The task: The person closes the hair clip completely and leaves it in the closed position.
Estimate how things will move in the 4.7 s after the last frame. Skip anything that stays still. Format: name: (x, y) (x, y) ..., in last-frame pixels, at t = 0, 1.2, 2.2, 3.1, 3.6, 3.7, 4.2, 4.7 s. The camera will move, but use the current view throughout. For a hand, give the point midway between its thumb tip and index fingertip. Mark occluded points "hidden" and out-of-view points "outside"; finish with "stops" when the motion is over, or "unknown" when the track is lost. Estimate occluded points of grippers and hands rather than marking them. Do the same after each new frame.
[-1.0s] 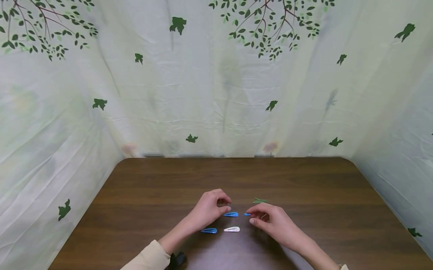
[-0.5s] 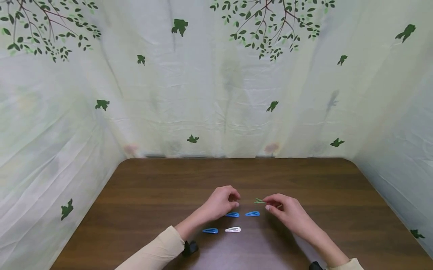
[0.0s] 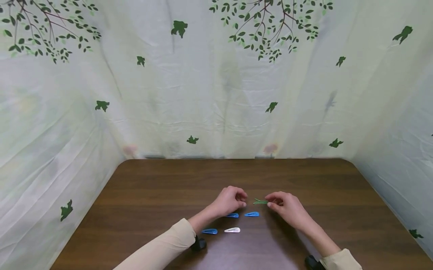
green snap hair clip: (260, 202) (261, 202) (252, 199) (241, 215) (235, 219) (234, 219) stops
left hand: (240, 201) (242, 201) (229, 199) (220, 218) (222, 222) stops
right hand: (261, 201) (257, 202) (249, 200) (239, 215) (234, 219) stops

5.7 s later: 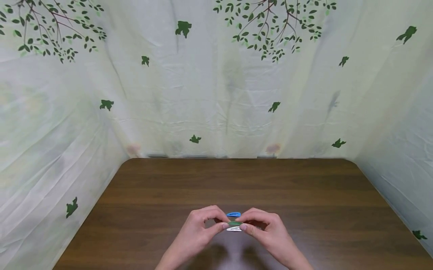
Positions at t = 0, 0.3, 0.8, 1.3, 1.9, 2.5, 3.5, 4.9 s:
green snap hair clip: (235, 224) (234, 228) (234, 222) (236, 222) (237, 222) (239, 222) (256, 222) (258, 225)
left hand: (223, 226) (224, 229) (226, 226) (225, 224) (225, 225) (226, 225) (243, 224) (244, 227)
right hand: (233, 224) (233, 227) (235, 221) (234, 223) (233, 225) (235, 225) (252, 224) (254, 227)

